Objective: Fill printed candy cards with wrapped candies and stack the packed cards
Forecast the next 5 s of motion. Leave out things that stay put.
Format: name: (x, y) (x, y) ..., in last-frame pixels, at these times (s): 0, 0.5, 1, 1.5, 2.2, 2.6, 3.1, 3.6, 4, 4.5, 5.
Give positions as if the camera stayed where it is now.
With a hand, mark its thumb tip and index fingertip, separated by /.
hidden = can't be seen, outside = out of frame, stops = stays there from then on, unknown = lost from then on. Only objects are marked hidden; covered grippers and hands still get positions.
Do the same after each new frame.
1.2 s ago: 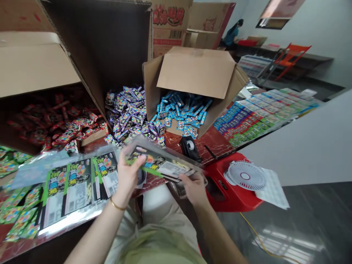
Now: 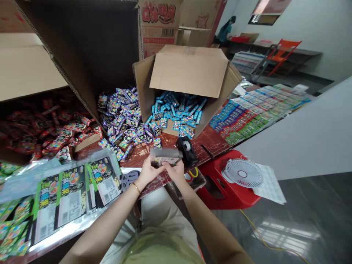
stack of sleeved candy cards: (166, 156) (162, 184) (163, 173) (159, 169) stops
stack of sleeved candy cards: (105, 179) (105, 179) (105, 179) (102, 181) (100, 181) (97, 182) (96, 179) (104, 181) (111, 184) (111, 185) (109, 189)
left hand: (165, 165)/(160, 158) (162, 188)/(159, 180) (166, 192)/(158, 173) (93, 194)/(87, 187) (93, 191)/(85, 181) (97, 197)/(82, 185) (91, 187)/(103, 180) (93, 187)/(99, 185) (89, 191)/(89, 189) (88, 192)/(97, 196) (80, 190)/(87, 196)
right hand: (162, 162)/(165, 156) (158, 170)/(158, 173) (159, 162)/(162, 162) (110, 177)/(115, 167) (102, 176)/(110, 170) (86, 176)/(94, 170) (98, 168)/(104, 161) (110, 176)/(115, 170) (115, 184)/(121, 175) (115, 186)/(119, 177) (110, 191)/(115, 180)

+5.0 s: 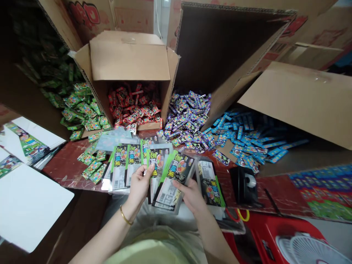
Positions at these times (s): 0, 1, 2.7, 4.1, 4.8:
stack of sleeved candy cards: (172, 178) (169, 182) (174, 191) (181, 181) (183, 183)
left hand: (154, 165)/(152, 172) (167, 179)/(165, 174) (175, 195)/(168, 190) (164, 177)/(163, 176) (166, 179)/(167, 182)
right hand: (173, 181)/(174, 172) (170, 183)/(171, 172) (167, 167)/(167, 149) (192, 176)/(194, 172) (191, 177)/(194, 175)

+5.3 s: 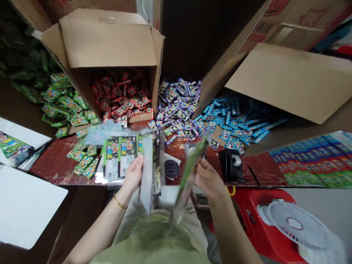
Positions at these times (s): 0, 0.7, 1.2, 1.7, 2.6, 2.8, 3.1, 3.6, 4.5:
stack of sleeved candy cards: (189, 180) (175, 169) (173, 182) (167, 202) (207, 168) (203, 167) (202, 165) stops
bunch of green and black candy cards: (112, 158) (112, 158) (112, 158) (112, 158) (112, 158) (112, 158) (112, 158) (112, 158) (110, 151)
left hand: (146, 157)/(149, 163) (157, 170)/(158, 176) (167, 187)/(154, 163) (162, 154)/(161, 165) (206, 168)/(198, 160) (201, 169)/(191, 152) (200, 167)/(189, 150) (150, 164)/(144, 151) (126, 159)/(108, 149)
right hand: (197, 165)/(195, 160) (186, 158)/(186, 156) (174, 179)/(173, 170) (168, 214)/(163, 200) (209, 162)/(208, 156) (205, 161)/(207, 155) (202, 164)/(205, 156) (156, 153)/(159, 145) (145, 149)/(157, 137)

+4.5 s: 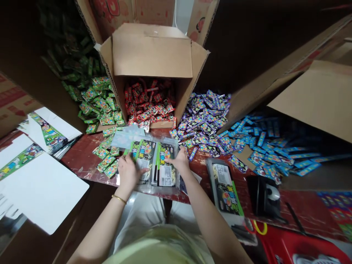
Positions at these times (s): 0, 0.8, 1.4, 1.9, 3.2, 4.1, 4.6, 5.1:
bunch of green and black candy cards: (132, 155) (132, 157) (128, 159) hidden hidden (135, 184) (140, 160) (161, 171)
sleeved printed candy card: (145, 160) (148, 160) (152, 170) (158, 163) (168, 163) (166, 164) (166, 161) (172, 164)
left hand: (145, 166)/(130, 152) (143, 162)/(141, 166) (139, 164)/(132, 163) unknown
right hand: (165, 159)/(178, 147) (152, 151)/(154, 154) (160, 163)/(162, 159) (165, 155)/(164, 156) (175, 157)/(180, 158) (174, 160)/(177, 161) (156, 166)/(153, 164) (182, 159)/(180, 160)

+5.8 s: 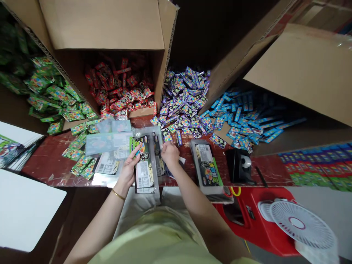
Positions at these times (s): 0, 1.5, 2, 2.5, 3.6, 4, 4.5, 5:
bunch of green and black candy cards: (144, 164) (127, 154) (120, 145) (115, 132) (111, 140) (113, 143) (108, 146) (108, 146)
sleeved printed candy card: (157, 153) (145, 153) (135, 149) hidden (145, 127) (155, 127) (161, 134) (137, 177)
left hand: (140, 155)/(139, 144) (125, 146)/(122, 136) (118, 140)/(113, 130) (112, 126)/(104, 115) (142, 148)/(143, 136) (142, 138)/(139, 126) (145, 129)/(147, 126) (136, 150)/(134, 150)
right hand: (165, 147)/(162, 146) (151, 146)/(151, 147) (143, 150)/(146, 147) unknown

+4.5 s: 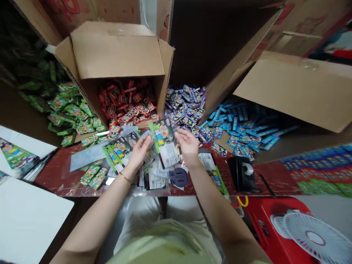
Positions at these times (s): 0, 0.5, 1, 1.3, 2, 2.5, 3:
sleeved printed candy card: (166, 143) (147, 179) (147, 181) (146, 182) (131, 157) (145, 145) (145, 145)
left hand: (151, 139)/(152, 137) (143, 158)/(141, 158) (143, 161)/(141, 160) (143, 160)/(141, 161) (129, 142)/(122, 141) (179, 160)/(178, 161) (164, 151)/(169, 152)
right hand: (175, 134)/(176, 130) (160, 162)/(156, 165) (160, 164)/(156, 166) (161, 164)/(157, 166) (197, 158)/(202, 149) (188, 171)/(186, 155) (194, 169)/(193, 153)

